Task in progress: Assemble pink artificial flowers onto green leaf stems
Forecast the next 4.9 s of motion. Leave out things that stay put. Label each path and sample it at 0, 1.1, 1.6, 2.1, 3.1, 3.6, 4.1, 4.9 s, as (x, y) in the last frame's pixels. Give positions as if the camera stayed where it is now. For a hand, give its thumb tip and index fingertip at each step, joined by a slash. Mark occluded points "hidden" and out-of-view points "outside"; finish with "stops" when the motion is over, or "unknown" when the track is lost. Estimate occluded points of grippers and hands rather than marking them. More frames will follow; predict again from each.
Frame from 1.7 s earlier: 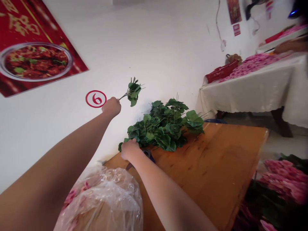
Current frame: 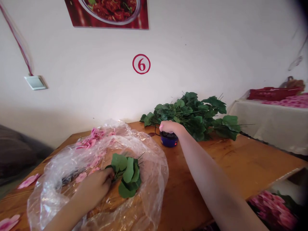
green leafy stem: (125, 173) (116, 177) (117, 184) (108, 199) (108, 192) (106, 195) stops
pink artificial flower cluster: (162, 127) (164, 123) (162, 119) (161, 114) (138, 160) stops
left hand: (109, 178)/(112, 182) (106, 181)/(110, 182) (115, 166)/(115, 162) (125, 175)/(124, 181) (117, 172)/(114, 183) stops
right hand: (162, 131)/(164, 132) (164, 127)/(164, 128) (162, 123)/(162, 124) (159, 116)/(159, 117) (136, 154)/(137, 153) stops

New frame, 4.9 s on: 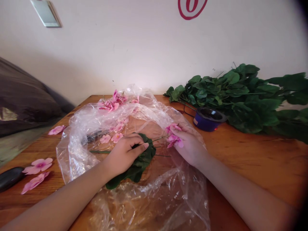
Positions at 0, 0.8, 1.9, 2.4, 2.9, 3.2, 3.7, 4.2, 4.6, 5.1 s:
pink artificial flower cluster: (174, 136) (173, 136) (172, 136) (172, 136) (171, 137) (172, 137) (171, 139) (179, 132) (186, 128) (167, 139)
left hand: (148, 144)/(143, 153) (148, 145)/(143, 154) (148, 144)/(144, 153) (148, 144)/(144, 153) (147, 143)/(141, 154) (146, 145)/(142, 154) (145, 148)/(146, 155) (146, 146)/(145, 154) (146, 144)/(144, 152) (139, 135)/(139, 134)
right hand: (171, 128)/(171, 128) (170, 128)/(170, 128) (169, 128)/(170, 129) (167, 131)/(166, 129) (168, 141)/(167, 127) (166, 140)/(167, 130) (163, 142)/(165, 133) (171, 133)/(173, 125) (180, 129)/(180, 120) (193, 127)/(191, 117)

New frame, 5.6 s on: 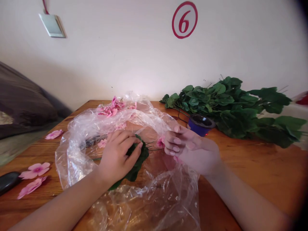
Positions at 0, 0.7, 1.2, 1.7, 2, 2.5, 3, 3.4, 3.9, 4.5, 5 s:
green leafy stem: (135, 160) (122, 148) stops
left hand: (140, 145)/(140, 145) (153, 166)/(156, 175) (153, 165)/(156, 176) (152, 165)/(156, 172) (152, 163)/(154, 172) (151, 162)/(154, 171) (151, 162)/(153, 170) (150, 161)/(153, 169) (151, 162)/(153, 171) (152, 163)/(158, 174) (153, 164)/(156, 176)
right hand: (191, 150)/(181, 134) (161, 164)/(159, 156) (160, 168)/(158, 160) (160, 167)/(158, 159) (160, 167)/(158, 159) (159, 166)/(158, 158) (160, 164)/(158, 156) (158, 166)/(157, 158) (157, 166)/(157, 158) (160, 163)/(158, 155) (160, 165)/(158, 157)

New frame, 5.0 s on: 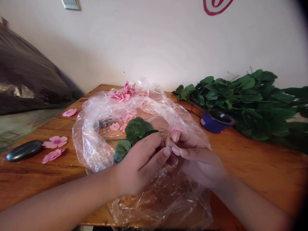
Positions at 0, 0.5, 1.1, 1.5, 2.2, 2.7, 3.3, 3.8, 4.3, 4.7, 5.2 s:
green leafy stem: (134, 132) (134, 132) (134, 132) (134, 132) (134, 132) (134, 132) (134, 132) (134, 132) (146, 136) stops
pink artificial flower cluster: (176, 130) (176, 130) (176, 130) (176, 130) (176, 130) (176, 130) (176, 130) (176, 130) (176, 130) (187, 139) (187, 139)
left hand: (172, 150)/(173, 162) (172, 149)/(178, 162) (173, 153)/(177, 164) (172, 151)/(181, 163) (173, 153)/(177, 162) (173, 153)/(175, 160) (172, 149)/(174, 160) (169, 149)/(170, 157) (157, 138)/(160, 135) (157, 141)/(158, 134) (157, 140)/(154, 141)
right hand: (180, 152)/(177, 143) (181, 151)/(178, 142) (183, 154)/(179, 144) (183, 153)/(179, 142) (181, 155)/(178, 143) (181, 154)/(178, 145) (180, 153)/(178, 143) (196, 137)/(197, 131) (190, 131)/(188, 124) (182, 146)/(177, 136) unknown

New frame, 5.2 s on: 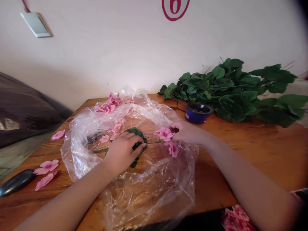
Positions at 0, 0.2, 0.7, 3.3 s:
green leafy stem: (134, 144) (134, 143) (134, 144) (131, 150)
pink artificial flower cluster: (169, 137) (169, 138) (170, 131) (157, 135)

